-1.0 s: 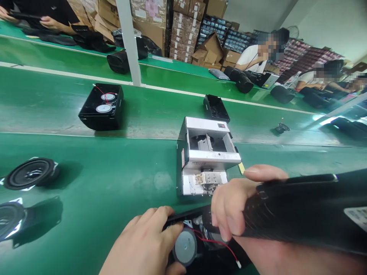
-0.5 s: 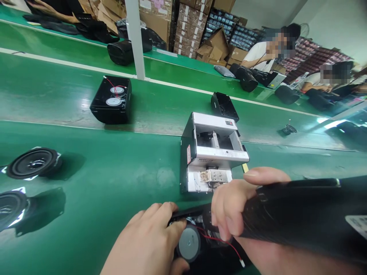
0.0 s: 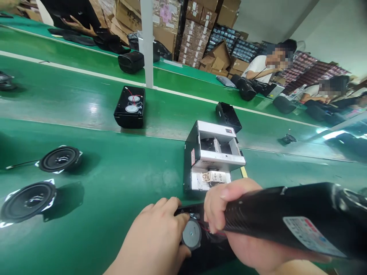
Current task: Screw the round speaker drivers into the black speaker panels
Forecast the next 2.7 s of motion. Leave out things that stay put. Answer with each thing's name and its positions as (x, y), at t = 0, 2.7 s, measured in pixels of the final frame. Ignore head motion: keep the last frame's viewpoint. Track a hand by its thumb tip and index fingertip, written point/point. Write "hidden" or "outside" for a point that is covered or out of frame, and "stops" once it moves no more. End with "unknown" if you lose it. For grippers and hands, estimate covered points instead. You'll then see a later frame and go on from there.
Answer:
black electric screwdriver: (284, 218) outside
left hand: (175, 242)/(188, 226) (188, 247)/(190, 228)
right hand: (303, 229)/(226, 201) (334, 255)/outside

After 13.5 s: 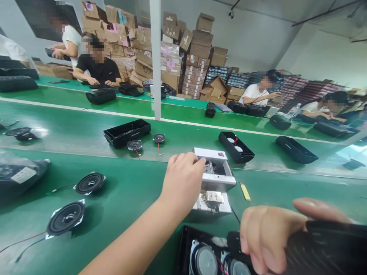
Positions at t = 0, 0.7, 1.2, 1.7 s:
black electric screwdriver: (318, 251) (234, 236) (242, 204) (249, 177)
black speaker panel with two round drivers: (218, 256) (210, 263) (205, 258) (216, 257)
left hand: (198, 168)/(204, 166) outside/(185, 224) (187, 258)/(198, 238) (192, 247)/(195, 246)
right hand: (319, 227)/(271, 260) (241, 242)/(223, 234) unknown

